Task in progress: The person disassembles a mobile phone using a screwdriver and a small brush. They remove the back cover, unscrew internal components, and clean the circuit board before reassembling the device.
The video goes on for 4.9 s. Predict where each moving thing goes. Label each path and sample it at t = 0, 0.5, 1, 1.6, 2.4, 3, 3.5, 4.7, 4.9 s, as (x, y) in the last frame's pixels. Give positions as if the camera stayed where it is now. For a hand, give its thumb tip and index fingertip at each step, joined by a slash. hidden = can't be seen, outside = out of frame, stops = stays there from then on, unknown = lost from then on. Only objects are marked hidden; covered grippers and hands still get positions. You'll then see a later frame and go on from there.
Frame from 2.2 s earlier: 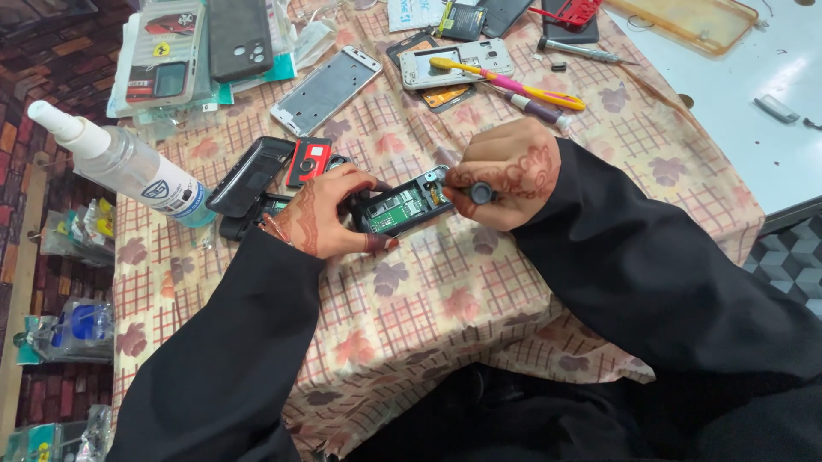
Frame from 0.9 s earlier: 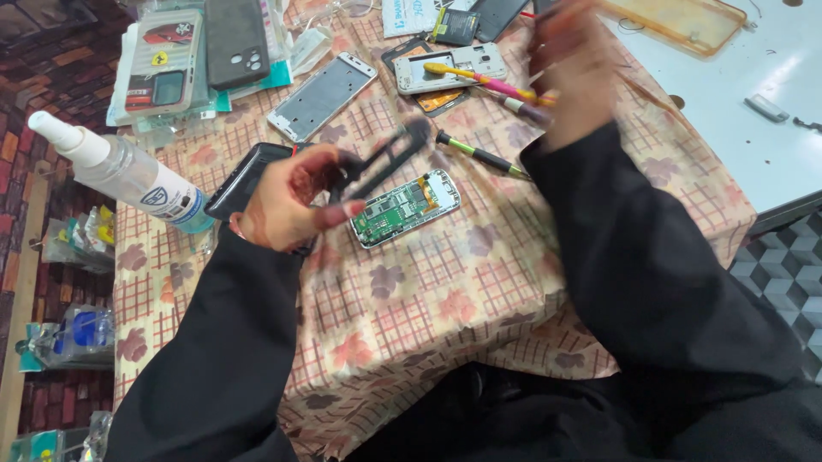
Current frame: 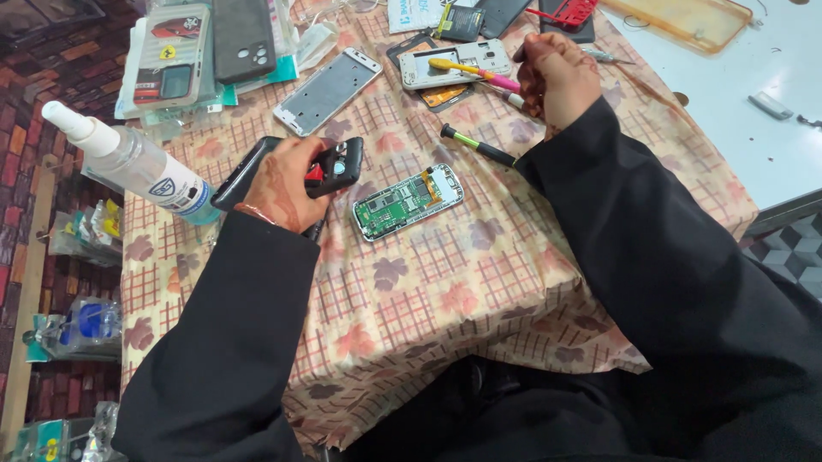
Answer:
black plastic phone housing frame: (321, 169) (263, 126) (234, 124) (293, 141) (227, 116) (234, 119) (281, 128) (274, 134) (271, 134)
small black speaker module: (338, 167) (323, 139) (301, 135) (350, 165) (343, 148) (350, 166) (355, 139) (341, 138) (338, 134)
left hand: (330, 188)/(324, 147) (310, 146)/(303, 139) (278, 128)/(290, 126) (330, 160)/(335, 153) (252, 104)/(278, 127) (251, 108)/(278, 127) (329, 161)/(313, 152) (340, 150)/(316, 141) (339, 147)/(317, 141)
right hand: (534, 38)/(529, 58) (503, 59)/(500, 79) (455, 121)/(457, 119) (387, 178)/(378, 145) (361, 150)/(357, 142) (368, 166)/(371, 158) (377, 144)/(369, 130) (353, 158)/(347, 133) (354, 151)/(346, 134)

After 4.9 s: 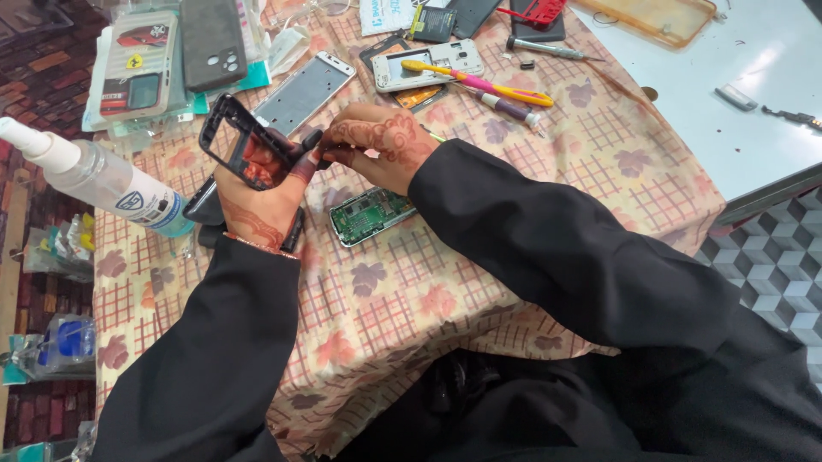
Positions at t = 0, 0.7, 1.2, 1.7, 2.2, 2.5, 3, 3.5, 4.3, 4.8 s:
black plastic phone housing frame: (247, 144) (238, 142) (248, 144) (249, 143) (258, 143) (257, 142) (263, 144) (274, 145) (311, 165) (342, 161)
small black speaker module: (312, 141) (312, 140) (318, 148) (319, 148) (328, 158) (325, 157) (326, 160) (334, 156) (420, 94) (380, 149)
left hand: (316, 154)/(293, 149) (310, 155)/(290, 147) (316, 161)/(295, 150) (318, 161)/(299, 151) (320, 163)/(301, 154) (319, 162)/(299, 151) (320, 167)/(304, 149) (329, 170)/(313, 146) (273, 151)/(339, 161) (354, 187)/(335, 158)
right hand: (331, 157)/(322, 141) (335, 151)/(323, 133) (339, 152)/(325, 136) (338, 154)/(323, 139) (350, 134)/(341, 116) (359, 140)/(345, 127) (350, 169)/(312, 124) (340, 174)/(327, 145) (425, 115)/(415, 74) (393, 173)/(380, 126)

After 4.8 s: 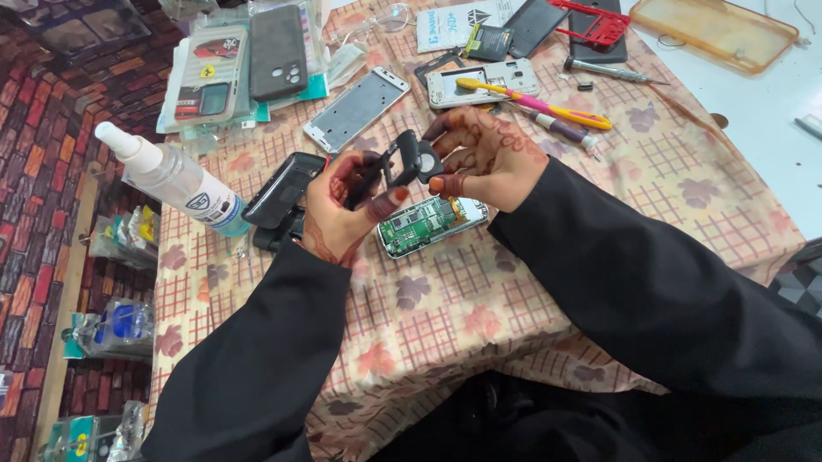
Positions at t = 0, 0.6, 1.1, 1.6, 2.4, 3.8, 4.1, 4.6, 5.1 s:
black plastic phone housing frame: (388, 171) (401, 176) (397, 176) (381, 177) (401, 200) (412, 218) stops
small black speaker module: (428, 162) (433, 168) (444, 252) (445, 251) (437, 156) (431, 184) (436, 189) (439, 185) hidden
left hand: (398, 197)/(381, 167) (406, 200)/(408, 177) (394, 189)/(410, 182) (364, 169)/(403, 168) (378, 176)/(423, 180) (397, 201)/(439, 206) (395, 207)/(445, 204) (397, 210)/(447, 207) (407, 223)/(436, 194)
right hand: (438, 185)/(428, 138) (449, 166)/(439, 150) (448, 174)/(438, 165) (456, 269)/(438, 229) (438, 178)/(437, 137) (431, 191)/(424, 157) (437, 194)/(433, 168) (449, 191)/(435, 172) (443, 190)/(436, 172)

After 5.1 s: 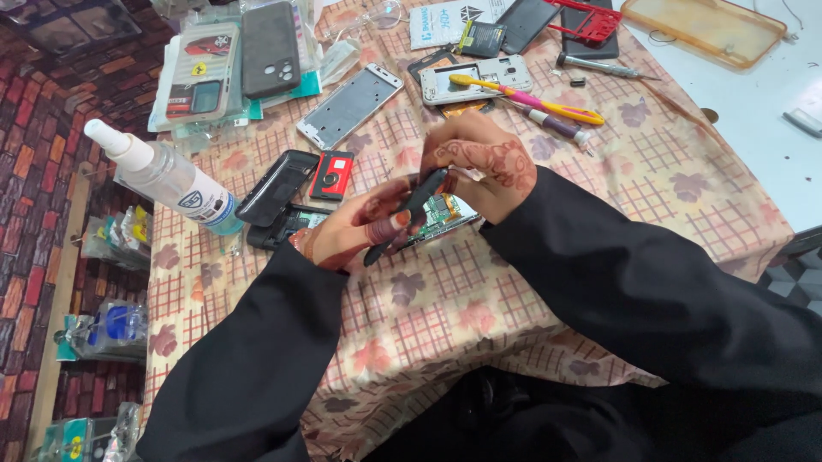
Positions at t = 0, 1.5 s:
left hand: (400, 219)/(429, 190) (368, 181)/(368, 175)
right hand: (436, 186)/(428, 169) (453, 177)/(433, 160)

